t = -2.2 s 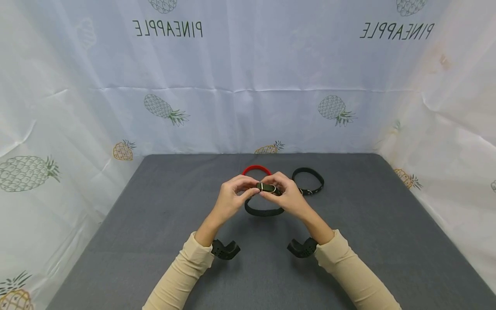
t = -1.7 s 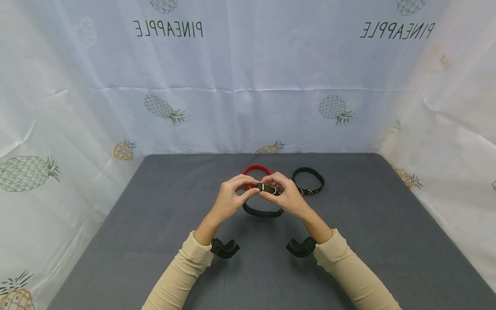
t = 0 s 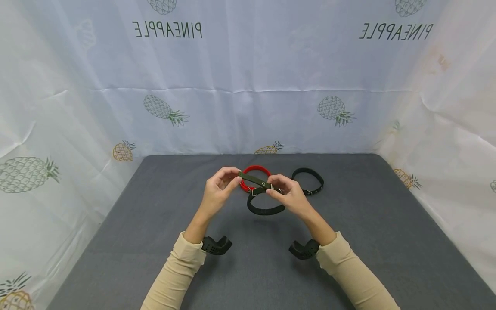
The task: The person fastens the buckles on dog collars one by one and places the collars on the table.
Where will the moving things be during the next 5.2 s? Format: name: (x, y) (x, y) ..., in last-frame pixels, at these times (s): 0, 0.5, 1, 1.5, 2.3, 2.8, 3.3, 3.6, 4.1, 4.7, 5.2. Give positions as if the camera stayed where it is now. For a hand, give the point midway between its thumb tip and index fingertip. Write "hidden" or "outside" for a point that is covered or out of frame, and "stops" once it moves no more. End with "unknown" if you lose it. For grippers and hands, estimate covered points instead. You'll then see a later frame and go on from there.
left hand: (240, 178) (252, 186) (259, 190) (259, 189) (260, 194) (262, 196) (264, 195) (262, 194) stops

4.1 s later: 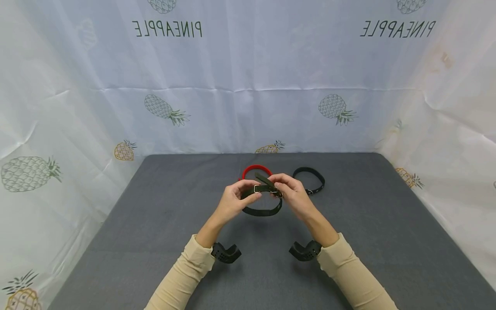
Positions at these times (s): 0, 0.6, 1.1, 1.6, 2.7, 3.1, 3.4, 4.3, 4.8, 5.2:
dark green dog collar: (261, 199) (259, 197) (258, 197) (256, 198) (255, 202) (253, 200) (251, 197) (249, 193) (244, 187) (234, 182)
left hand: (261, 192) (262, 195) (260, 195) (258, 195) (257, 194) (254, 195) (249, 189) (242, 187) (223, 175) (209, 170)
right hand: (270, 183) (267, 188) (269, 191) (267, 193) (266, 196) (262, 198) (265, 192) (264, 192) (258, 184) (244, 183)

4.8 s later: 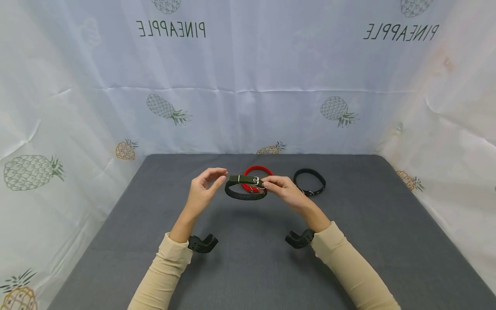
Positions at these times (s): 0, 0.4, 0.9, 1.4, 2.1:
dark green dog collar: (246, 188) (236, 183) (221, 180) stops
left hand: (225, 176) (212, 170) (206, 168) (208, 169) (210, 169)
right hand: (260, 186) (245, 184) (224, 185) (220, 185) (213, 189)

